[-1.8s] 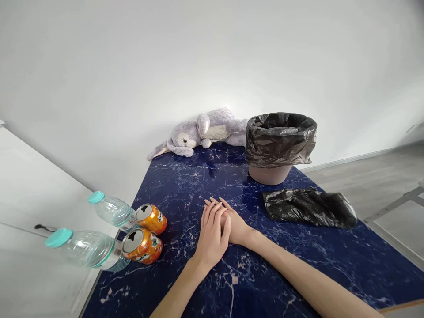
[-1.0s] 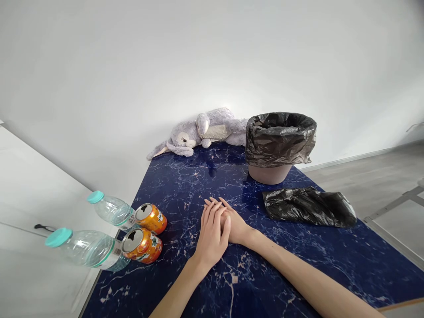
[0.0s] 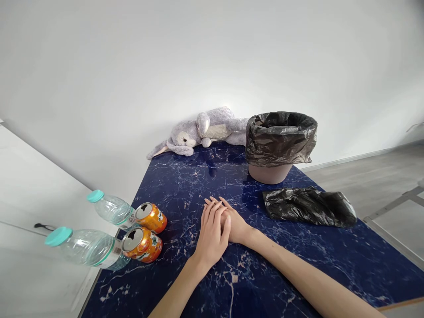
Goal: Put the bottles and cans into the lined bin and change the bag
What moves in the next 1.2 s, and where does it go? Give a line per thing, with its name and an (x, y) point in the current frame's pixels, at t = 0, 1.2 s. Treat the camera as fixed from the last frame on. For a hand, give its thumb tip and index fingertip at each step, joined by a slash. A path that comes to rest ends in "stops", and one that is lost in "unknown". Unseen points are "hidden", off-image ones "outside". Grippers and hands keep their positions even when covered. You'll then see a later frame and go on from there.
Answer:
left hand: (229, 219)/(229, 208) (220, 214)/(215, 201)

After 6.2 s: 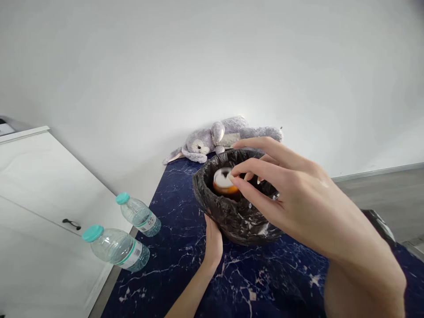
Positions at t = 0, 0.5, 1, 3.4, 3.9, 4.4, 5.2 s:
clear plastic bottle with teal cap: (119, 248) (119, 248) (119, 248) (101, 236) (171, 212) (250, 184) (250, 184)
small mauve waste bin: (242, 206) hidden hidden (246, 206) (244, 208) (245, 205) (293, 302)
black bin bag: (240, 199) hidden hidden (253, 200) (246, 202) (243, 201) (243, 194)
right hand: (242, 178)/(235, 180) (163, 230)/(160, 231) (135, 221)/(118, 206) (81, 267)/(67, 245) unknown

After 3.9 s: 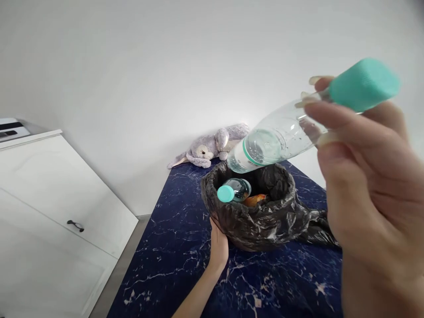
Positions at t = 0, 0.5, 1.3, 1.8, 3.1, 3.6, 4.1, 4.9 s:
clear plastic bottle with teal cap: (165, 230) (261, 223) stops
small mauve waste bin: (250, 211) (251, 208) (286, 271) stops
black bin bag: (252, 207) (248, 205) (250, 197) (272, 173) (298, 223) (274, 198) (261, 185) (269, 206)
left hand: (221, 219)/(217, 207) (223, 219)/(217, 207) (207, 180)/(198, 175) (186, 154)/(170, 145) (115, 232)/(108, 234) (215, 197)/(209, 177) (183, 139)/(188, 147) (264, 159)/(271, 139)

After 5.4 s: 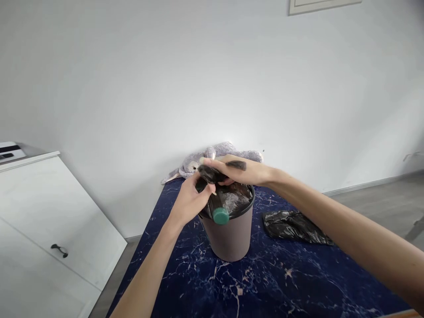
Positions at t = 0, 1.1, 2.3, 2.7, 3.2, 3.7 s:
black bin bag: (227, 194) (225, 197) (223, 197) (218, 197) (220, 198) (220, 202)
left hand: (215, 181)/(217, 181) (215, 171)/(210, 183) (214, 170)/(212, 182) (200, 176)/(197, 186) (197, 170)/(193, 181) (206, 166)/(204, 177)
right hand: (202, 167)/(215, 184) (215, 190)/(211, 173) (222, 192)/(216, 197) (245, 202)/(239, 204) (235, 180)/(240, 186) (212, 198)/(230, 195)

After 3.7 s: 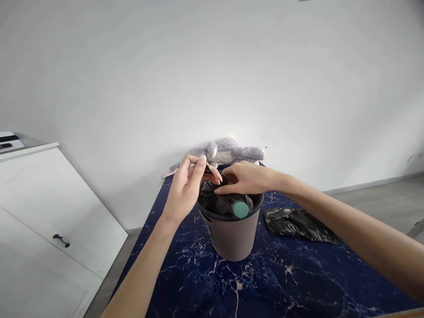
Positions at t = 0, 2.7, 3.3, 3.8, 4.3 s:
small mauve waste bin: (231, 225) (222, 202) stops
black bin bag: (225, 198) (271, 185) stops
black bin bag: (299, 225) (299, 225) (304, 227) (273, 245) (271, 257)
left hand: (209, 159)/(206, 171) (223, 208)/(215, 210) (248, 240)/(256, 234) (252, 230)/(251, 226) unknown
right hand: (214, 193)/(233, 190) (300, 169)/(298, 170) (310, 224)/(313, 224) outside/(307, 282) (326, 239)/(322, 247)

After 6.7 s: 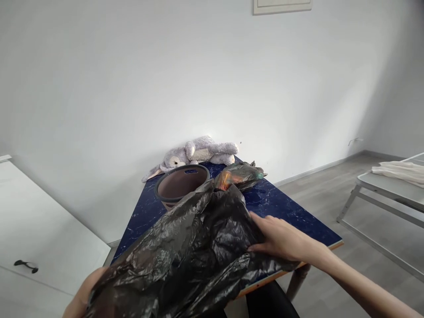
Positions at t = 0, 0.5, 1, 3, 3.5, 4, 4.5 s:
small mauve waste bin: (184, 190) (184, 190) (184, 190) (189, 212) (205, 223) (177, 217) (183, 206)
black bin bag: (192, 256) (218, 226) (215, 244) hidden hidden hidden (190, 188)
right hand: (250, 242)/(246, 213) (260, 202)/(252, 189) (238, 266)/(223, 268) unknown

